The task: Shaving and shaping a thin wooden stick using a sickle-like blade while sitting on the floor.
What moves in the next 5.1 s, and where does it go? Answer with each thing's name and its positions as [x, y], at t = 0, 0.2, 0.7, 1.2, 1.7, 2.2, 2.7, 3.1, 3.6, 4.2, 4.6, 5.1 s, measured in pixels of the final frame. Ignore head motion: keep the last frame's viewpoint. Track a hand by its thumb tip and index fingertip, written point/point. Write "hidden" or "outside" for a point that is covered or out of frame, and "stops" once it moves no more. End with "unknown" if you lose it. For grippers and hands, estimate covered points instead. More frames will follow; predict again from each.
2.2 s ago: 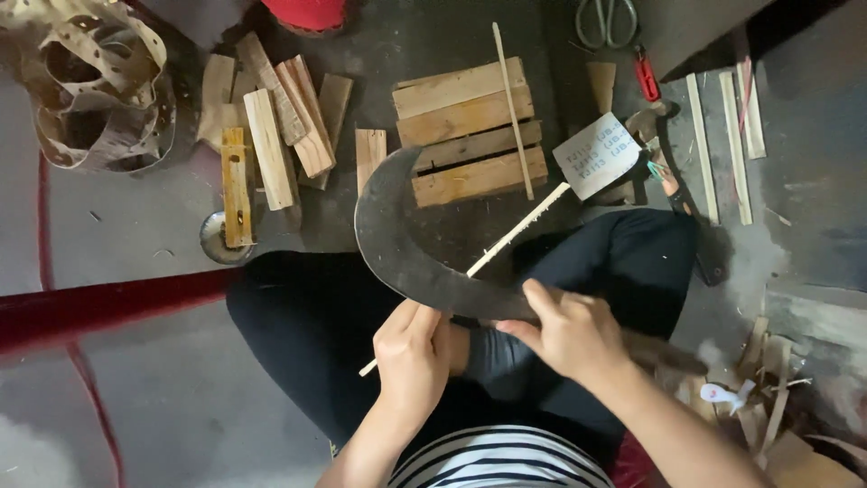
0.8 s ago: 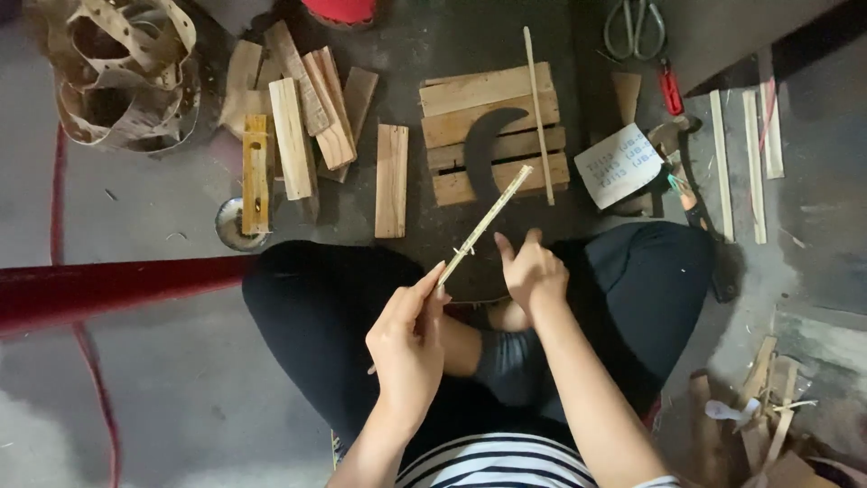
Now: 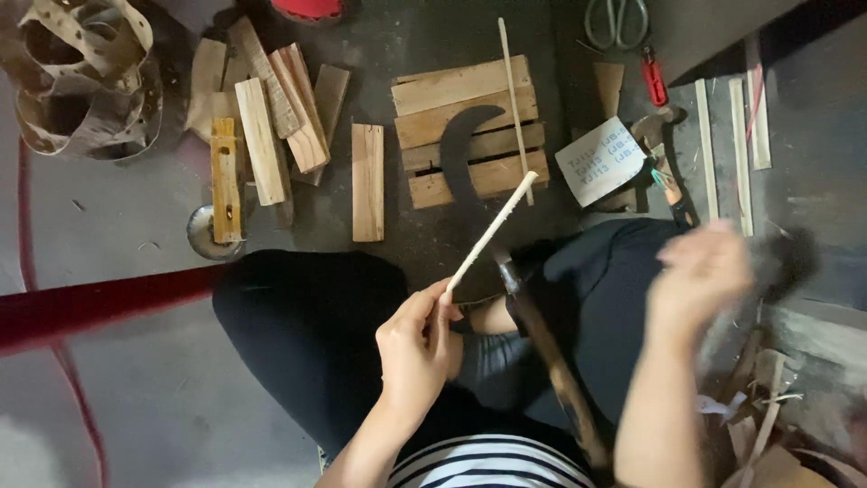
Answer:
thin pale wooden stick: [461, 274] [458, 269] [457, 277] [418, 270] [458, 277] [469, 295] [471, 306] [458, 324] [452, 301] [463, 300] [450, 323] [457, 298]
curved sickle with wooden handle: [477, 224] [477, 224] [477, 224] [476, 224] [488, 302] [466, 325] [460, 326] [531, 260] [635, 236] [455, 324] [764, 163] [486, 225]
left hand: [446, 299]/[457, 279] [443, 297]/[455, 277] [443, 304]/[455, 286] [404, 298]/[416, 275] [442, 307]/[448, 285] [443, 333]/[460, 340] [435, 343]/[444, 374] [440, 346]/[450, 329] [437, 324]/[446, 303] [433, 336]/[436, 346] [427, 348]/[440, 337] [437, 321]/[454, 313]
right hand: [717, 231]/[684, 252] [752, 252]/[788, 248] [531, 247]/[549, 215] [477, 243]/[504, 213] [521, 349]/[523, 306] [492, 357]/[512, 320] [491, 358]/[517, 317] [554, 300]/[583, 297] [631, 293]/[626, 313] [486, 356]/[508, 313] [757, 200]/[717, 255] [485, 244]/[502, 253]

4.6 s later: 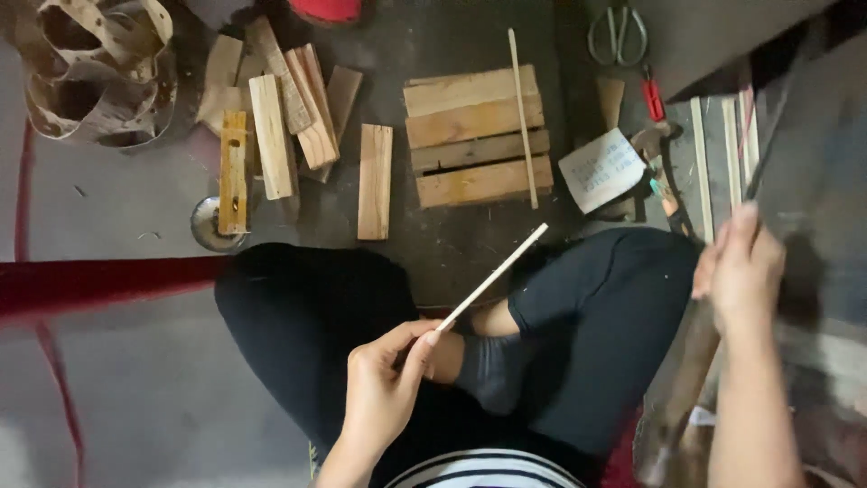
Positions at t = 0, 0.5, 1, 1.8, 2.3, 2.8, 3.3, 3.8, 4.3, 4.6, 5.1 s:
thin pale wooden stick: [458, 312] [466, 287] [476, 291] [505, 310] [485, 305] [479, 316] [465, 312] [478, 308] [477, 309] [470, 310] [469, 303]
curved sickle with wooden handle: [759, 169] [490, 227] stops
left hand: [434, 335]/[447, 326] [446, 308]/[462, 301] [465, 307]/[474, 298] [490, 329]/[492, 316] [471, 317]/[480, 309] [462, 326]/[464, 315] [452, 323]/[452, 315] [461, 322]/[462, 313] [461, 325]/[466, 326] [462, 326]/[462, 319] [461, 318]/[462, 315]
right hand: [752, 205]/[714, 258] [488, 244]/[504, 255] [510, 263]/[490, 276] [566, 252]/[576, 270] [727, 256]/[731, 248] [512, 289]/[519, 295] [703, 255]/[688, 263] [536, 288]/[523, 299] [506, 281]/[488, 282] [505, 277]/[501, 309] [740, 265]/[713, 296]

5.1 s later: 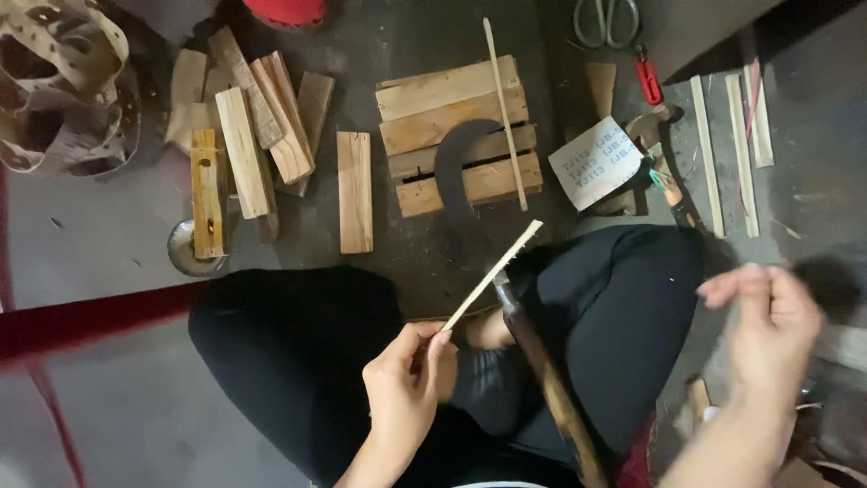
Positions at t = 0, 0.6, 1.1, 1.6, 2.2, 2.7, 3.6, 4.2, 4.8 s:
thin pale wooden stick: [454, 319] [473, 323] [476, 322] [479, 327] [440, 299] [413, 304] [470, 324] [483, 331] [484, 327]
curved sickle with wooden handle: [473, 235] [473, 235] [473, 235] [473, 235] [473, 235] [472, 233] [459, 355] [468, 355] [472, 347]
left hand: [446, 336]/[447, 332] [463, 340]/[464, 341] [466, 339]/[470, 344] [470, 343]/[474, 346] [434, 317]/[439, 315] [411, 326]/[412, 323] [447, 362]/[472, 337] [450, 376]/[450, 405] [448, 374]/[468, 379]
right hand: [754, 260]/[724, 295] [520, 275]/[517, 307] [534, 263]/[523, 273] [548, 254]/[537, 270] [537, 253]/[543, 216] [460, 239]/[496, 205] [489, 393]/[496, 323] [496, 387]/[534, 335] [498, 381]/[535, 341]

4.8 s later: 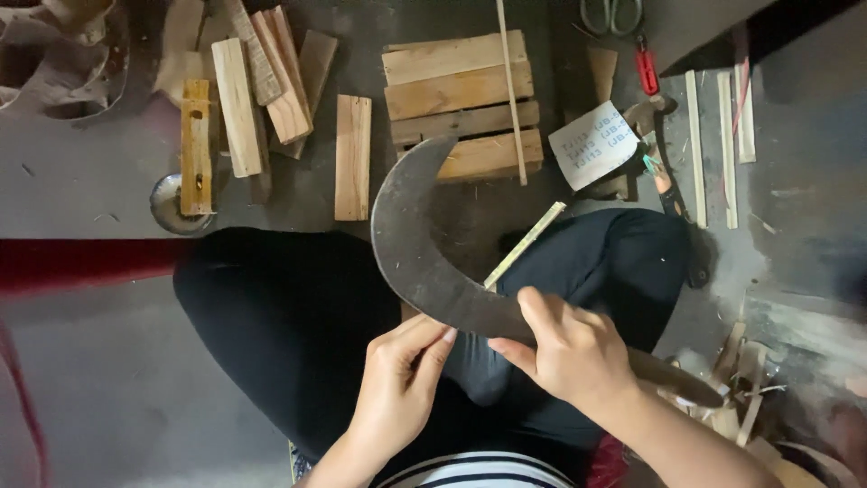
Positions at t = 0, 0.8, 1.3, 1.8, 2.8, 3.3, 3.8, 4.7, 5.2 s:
thin pale wooden stick: [488, 285] [477, 274] [433, 298] [431, 271] [422, 261] [405, 262] [421, 271] [444, 279] [452, 285]
curved sickle with wooden handle: [471, 309] [477, 306] [548, 204] [474, 188] [472, 193] [477, 195] [441, 270] [416, 313] [423, 315]
left hand: [451, 330]/[469, 336] [442, 316]/[426, 357] [416, 322]/[436, 295] [418, 291]/[437, 264] [414, 276]/[431, 251] [398, 286]/[420, 263] [406, 301]/[428, 271] [415, 328]/[412, 372] [426, 333]/[425, 371]
right hand: [494, 344]/[531, 308] [507, 349]/[531, 306] [563, 236]/[587, 232] [466, 196]/[491, 216] [550, 210]/[585, 187] [474, 215]/[494, 199] [469, 331]/[478, 303] [449, 343]/[485, 302] [461, 345]/[507, 309]

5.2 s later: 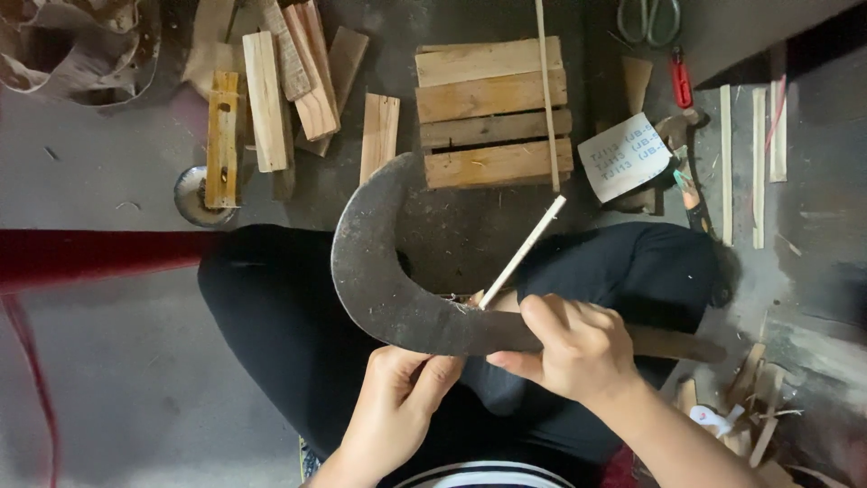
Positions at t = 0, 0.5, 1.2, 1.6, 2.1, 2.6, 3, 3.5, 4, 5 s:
thin pale wooden stick: [486, 300] [475, 284] [469, 274] [465, 281] [461, 264] [460, 264] [448, 282] [431, 291] [438, 278] [439, 262]
curved sickle with wooden handle: [461, 331] [482, 296] [467, 303] [468, 312] [459, 297] [466, 293] [474, 283] [502, 197] [482, 212] [493, 217]
left hand: [459, 347]/[456, 386] [447, 335]/[475, 310] [438, 331]/[424, 369] [439, 331]/[428, 373] [436, 313]/[460, 318] [434, 316]/[446, 337] [429, 324]/[441, 288] [424, 312]/[431, 265] [427, 299]/[454, 274] [435, 290]/[447, 251]
right hand: [493, 361]/[538, 325] [507, 334]/[552, 307] [497, 337]/[549, 311] [496, 345]/[524, 308] [485, 334]/[532, 306] [495, 329]/[539, 307] [493, 319]/[540, 298] [506, 219]/[533, 222] [494, 234]/[504, 216] [498, 260]/[528, 240]

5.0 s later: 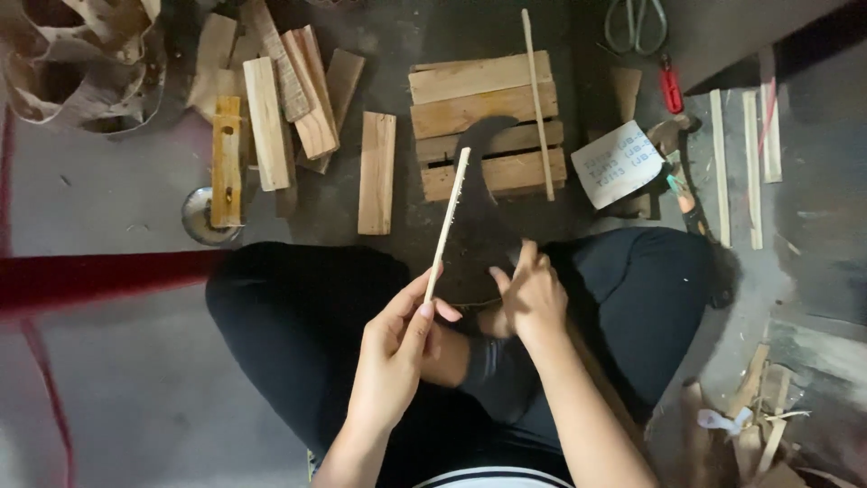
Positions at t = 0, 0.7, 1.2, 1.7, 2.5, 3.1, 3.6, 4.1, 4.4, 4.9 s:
thin pale wooden stick: [433, 275] [481, 270] [498, 272] [491, 273] [482, 275] [484, 271] [481, 262] [430, 281] [446, 260] [464, 265]
curved sickle with wooden handle: [488, 228] [472, 299] [493, 298] [490, 297] [522, 274] [532, 240] [479, 301] [785, 130] [557, 215] [479, 306]
left hand: [430, 302]/[441, 264] [453, 320]/[464, 342] [464, 331]/[483, 311] [459, 325]/[474, 337] [463, 313]/[481, 285] [458, 315]/[471, 283] [446, 320]/[452, 337] [416, 312]/[432, 284] [433, 291]/[460, 266] [437, 312]/[438, 350]
right hand: [494, 269]/[523, 249] [511, 333]/[551, 304] [542, 332]/[587, 306] [540, 336]/[582, 300] [568, 326]/[599, 295] [589, 269]/[639, 241] [533, 338]/[568, 299] [786, 160]/[738, 223] [573, 245]/[570, 301] [520, 346]/[554, 321]

